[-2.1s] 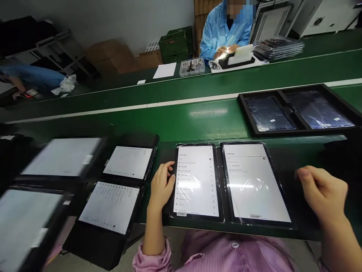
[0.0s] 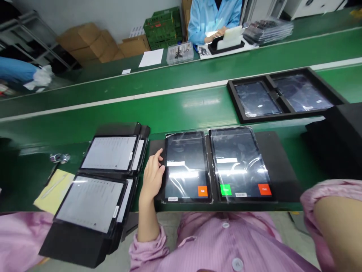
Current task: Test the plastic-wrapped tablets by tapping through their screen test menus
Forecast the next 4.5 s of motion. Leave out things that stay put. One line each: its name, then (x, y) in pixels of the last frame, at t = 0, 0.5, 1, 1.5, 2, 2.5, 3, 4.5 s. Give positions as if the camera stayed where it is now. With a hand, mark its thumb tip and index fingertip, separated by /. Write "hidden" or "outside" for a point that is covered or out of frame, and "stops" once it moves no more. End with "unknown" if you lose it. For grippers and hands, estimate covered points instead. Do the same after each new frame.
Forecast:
left hand: (162, 165)/(161, 151) (162, 164)/(164, 151) (161, 164)/(169, 148) (197, 129)/(194, 137) (197, 136)/(195, 138) (194, 133)/(197, 134) unknown

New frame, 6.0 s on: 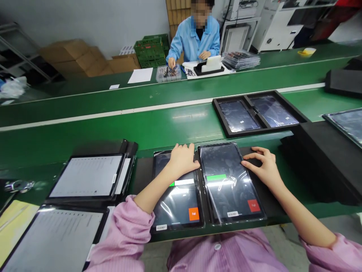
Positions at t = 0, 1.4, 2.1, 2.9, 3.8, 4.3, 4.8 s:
left hand: (195, 162)/(192, 152) (191, 161)/(194, 148) (194, 160)/(197, 165) (190, 156)/(195, 162) (187, 150)/(191, 149) (187, 152)/(191, 149) (185, 149)/(187, 146)
right hand: (242, 160)/(242, 160) (257, 170)/(236, 170) (244, 159)/(244, 160) (243, 158)/(242, 155) unknown

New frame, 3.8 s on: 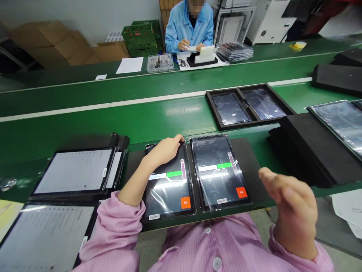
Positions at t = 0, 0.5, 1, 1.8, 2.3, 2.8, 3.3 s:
left hand: (178, 144)/(183, 142) (179, 145)/(183, 143) (177, 142)/(179, 139) (167, 214)/(129, 192) (162, 212)/(141, 185) (146, 200)/(132, 184) (176, 162)/(180, 152)

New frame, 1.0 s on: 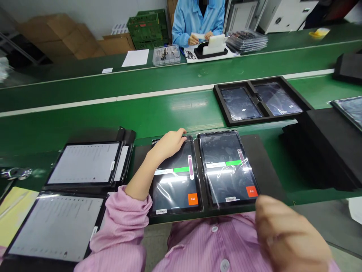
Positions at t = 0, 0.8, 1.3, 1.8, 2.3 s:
left hand: (184, 136)/(185, 134) (173, 208)/(136, 185) (168, 205)/(147, 179) (152, 194)/(139, 177) (183, 157)/(187, 146)
right hand: outside/(257, 264) (238, 202)/(267, 178) (236, 201)/(260, 171) (226, 211)/(226, 189) (244, 145)/(239, 142)

